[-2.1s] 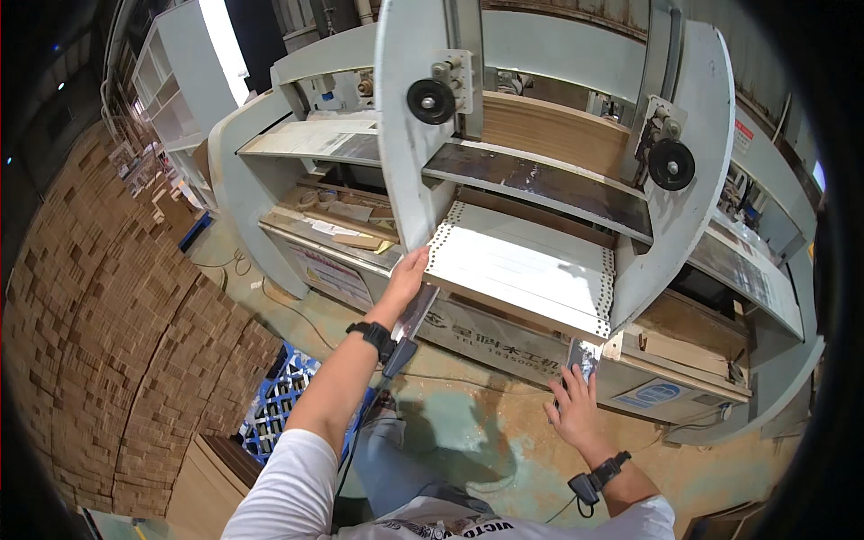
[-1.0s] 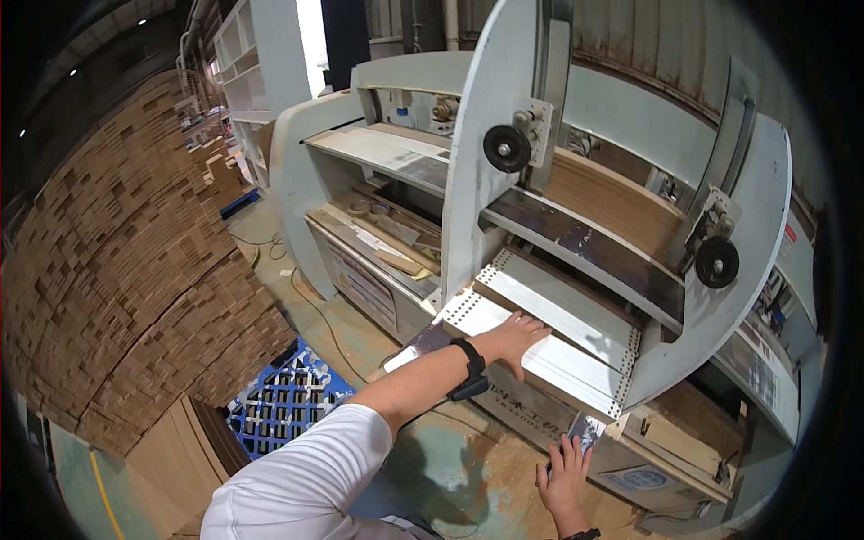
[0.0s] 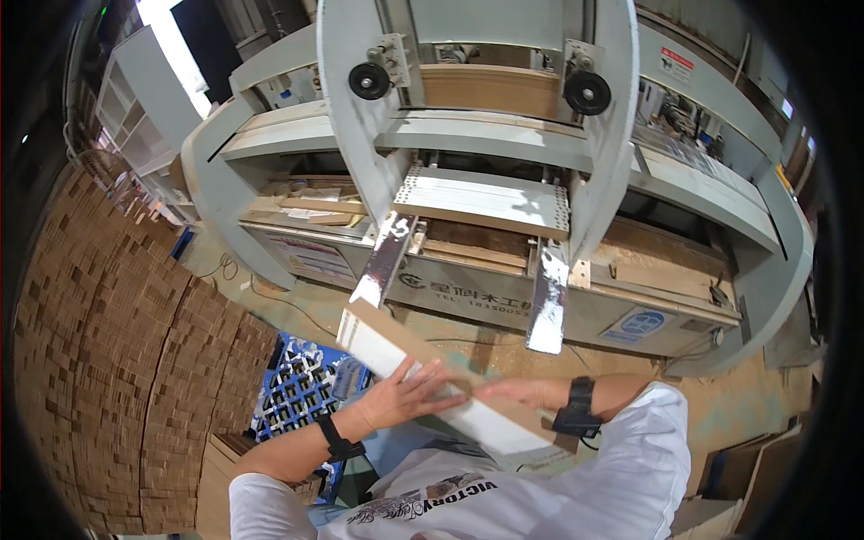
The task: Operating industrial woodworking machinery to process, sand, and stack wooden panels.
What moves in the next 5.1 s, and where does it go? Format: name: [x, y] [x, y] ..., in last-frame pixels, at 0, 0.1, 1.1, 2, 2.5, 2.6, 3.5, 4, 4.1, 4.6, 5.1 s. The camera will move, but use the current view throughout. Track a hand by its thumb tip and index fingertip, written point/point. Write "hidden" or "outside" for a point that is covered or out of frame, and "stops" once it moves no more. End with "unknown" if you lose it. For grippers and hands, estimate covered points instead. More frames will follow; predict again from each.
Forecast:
bundle of white-faced wooden strips: [452, 391] [468, 375] [539, 304] [533, 303] [536, 308] [533, 310] [467, 341] [278, 406] [273, 419] [291, 450] [291, 449]
left hand: [427, 402]/[464, 401] [432, 395]/[467, 392] [441, 275]/[441, 263] [441, 277]/[440, 267] [442, 273]/[444, 269] [441, 272]/[444, 272] [413, 309]/[414, 305] [240, 484]/[238, 487] [242, 493]/[239, 496] [254, 496]/[241, 499] [252, 495]/[238, 498]
right hand: [482, 395]/[466, 397] [494, 384]/[476, 376] [637, 296]/[647, 278] [636, 302]/[632, 293] [637, 305]/[642, 298] [622, 297]/[642, 276] [503, 376]/[490, 321] [274, 408]/[276, 401] [265, 418]/[267, 416] [281, 451]/[287, 450] [270, 447]/[283, 443]

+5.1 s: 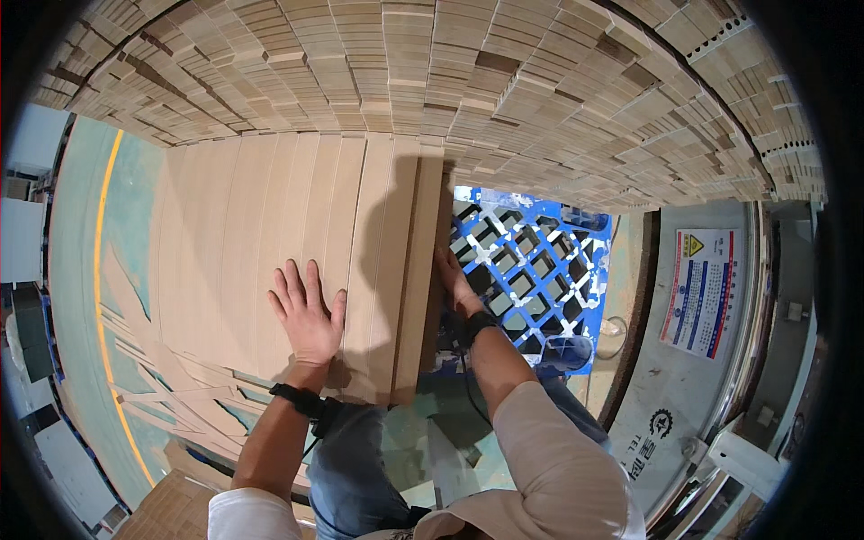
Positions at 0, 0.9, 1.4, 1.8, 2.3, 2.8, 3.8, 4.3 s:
bundle of white-faced wooden strips: [693, 509] [693, 509] [693, 509] [693, 509] [693, 509] [693, 509] [686, 511] [668, 525]
right hand: [438, 249]/[442, 251] [438, 282]/[454, 268] [447, 312]/[454, 284] [420, 294]/[432, 270] [651, 454]/[662, 421] outside outside outside

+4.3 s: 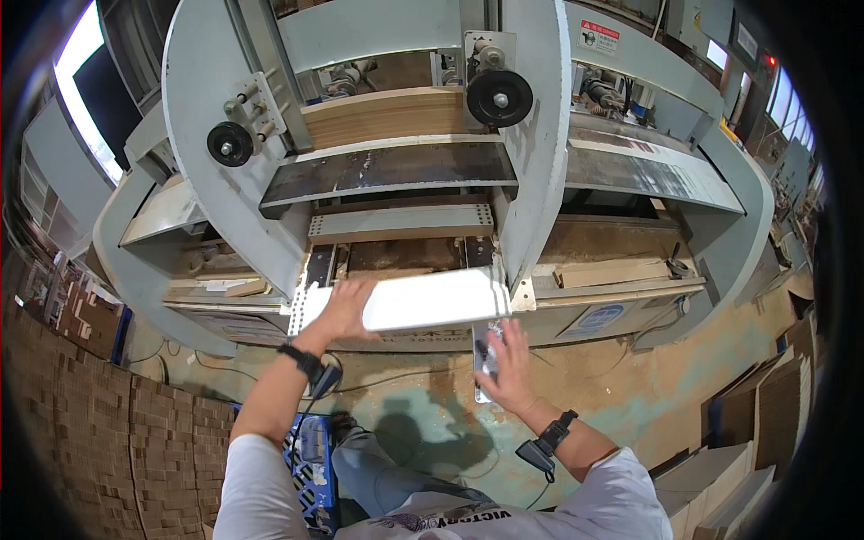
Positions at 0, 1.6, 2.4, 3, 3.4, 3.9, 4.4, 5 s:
bundle of white-faced wooden strips: [405, 302] [392, 381] [465, 372] [487, 341] [485, 342] [487, 346] [485, 337] [475, 348]
left hand: [377, 339]/[375, 280] [402, 408]/[409, 348] [431, 445]/[447, 432] [377, 373]/[351, 351] [373, 342]/[367, 330] [367, 324]/[375, 323] [367, 323]/[369, 322] [377, 337]/[371, 324]
right hand: [479, 370]/[494, 332] [513, 360]/[522, 329] [489, 401]/[481, 359] [507, 371]/[491, 314] [501, 372]/[486, 321] [495, 373]/[479, 325] [605, 312]/[618, 295] [489, 378]/[477, 327]

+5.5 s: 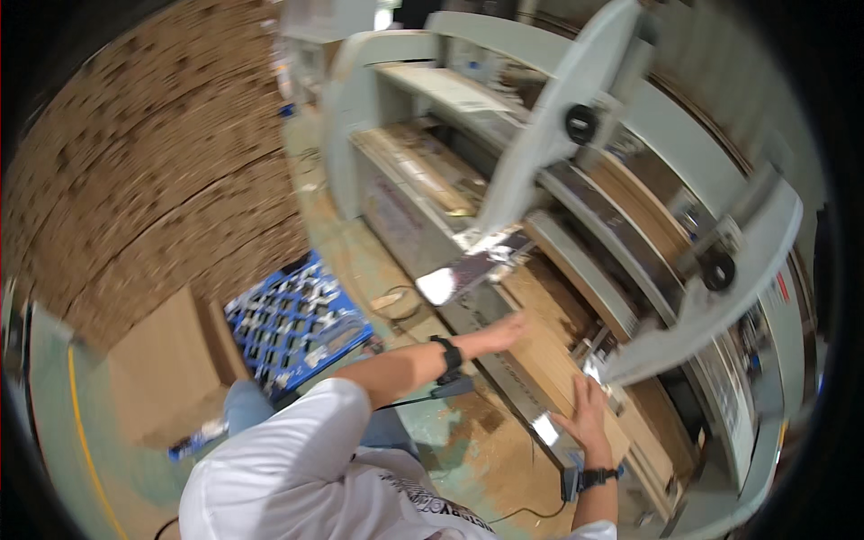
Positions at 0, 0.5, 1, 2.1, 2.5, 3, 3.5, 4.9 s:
bundle of white-faced wooden strips: [567, 385] [492, 387] [267, 309] [221, 333] hidden hidden hidden hidden
left hand: [531, 328]/[527, 313] [403, 340]/[408, 336] [294, 387]/[315, 387] [273, 419]/[283, 423] [272, 351]/[270, 362] [480, 334]/[482, 344] [570, 398]/[563, 407] outside
right hand: [553, 419]/[579, 378] [516, 430]/[539, 391] [268, 308]/[267, 309] [253, 335]/[260, 352] [430, 390]/[431, 403] outside outside outside

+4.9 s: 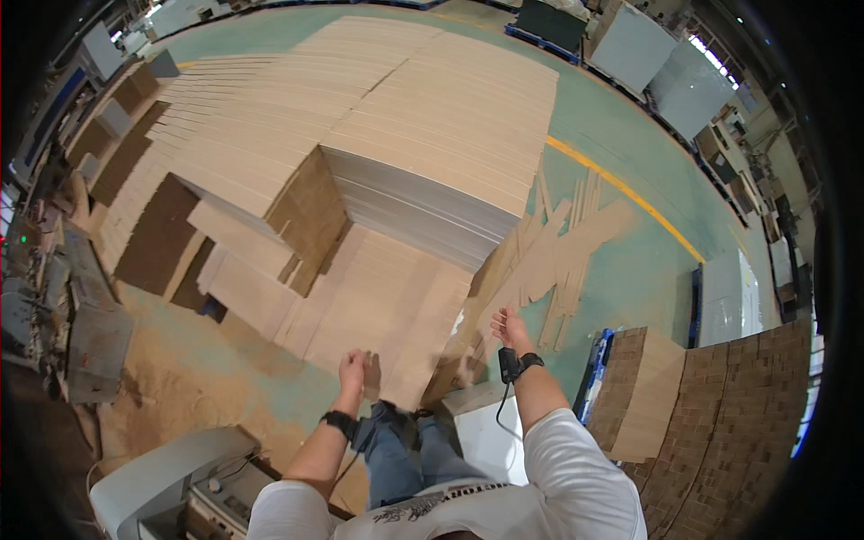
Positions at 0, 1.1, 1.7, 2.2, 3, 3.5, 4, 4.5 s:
tall stack of fibreboard strips: [425, 192] [426, 196] [424, 209] [418, 237] [348, 322] [334, 305] [317, 300] [320, 310]
left hand: [360, 352]/[364, 355] [372, 303]/[357, 286] [371, 302]/[356, 287] [405, 299]/[404, 293] [303, 349]/[316, 345] [294, 395]/[306, 388] [293, 402]/[306, 393] [298, 411]/[306, 403]
right hand: [509, 304]/[499, 311] [494, 275]/[492, 270] [509, 261]/[505, 257] [488, 307]/[482, 304] [385, 418]/[382, 420] [396, 324]/[396, 327] [411, 202]/[397, 218] [403, 220]/[392, 236]

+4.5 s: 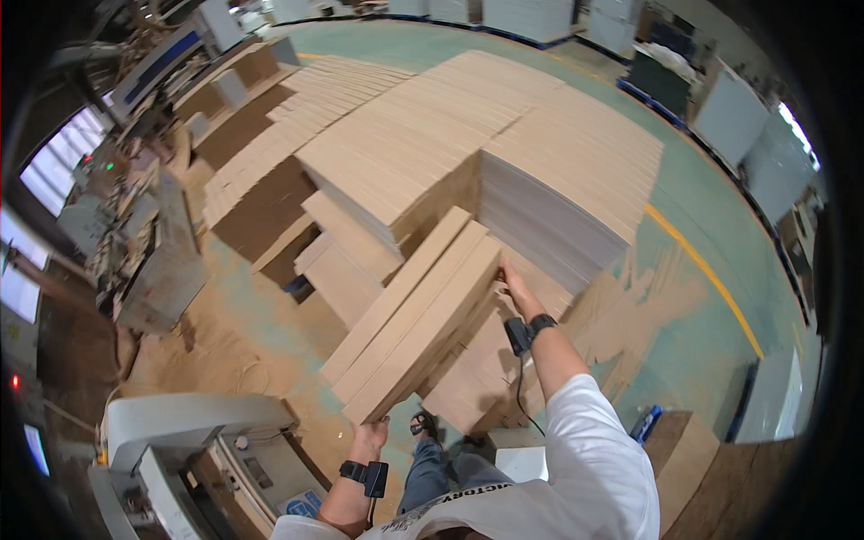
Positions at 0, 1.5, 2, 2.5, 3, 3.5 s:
tall stack of fibreboard strips: [419, 319] [376, 505] outside hidden hidden hidden
left hand: [361, 402]/[371, 397] outside/[332, 519] unknown
right hand: [508, 258]/[494, 270] [421, 479]/[399, 464] outside unknown

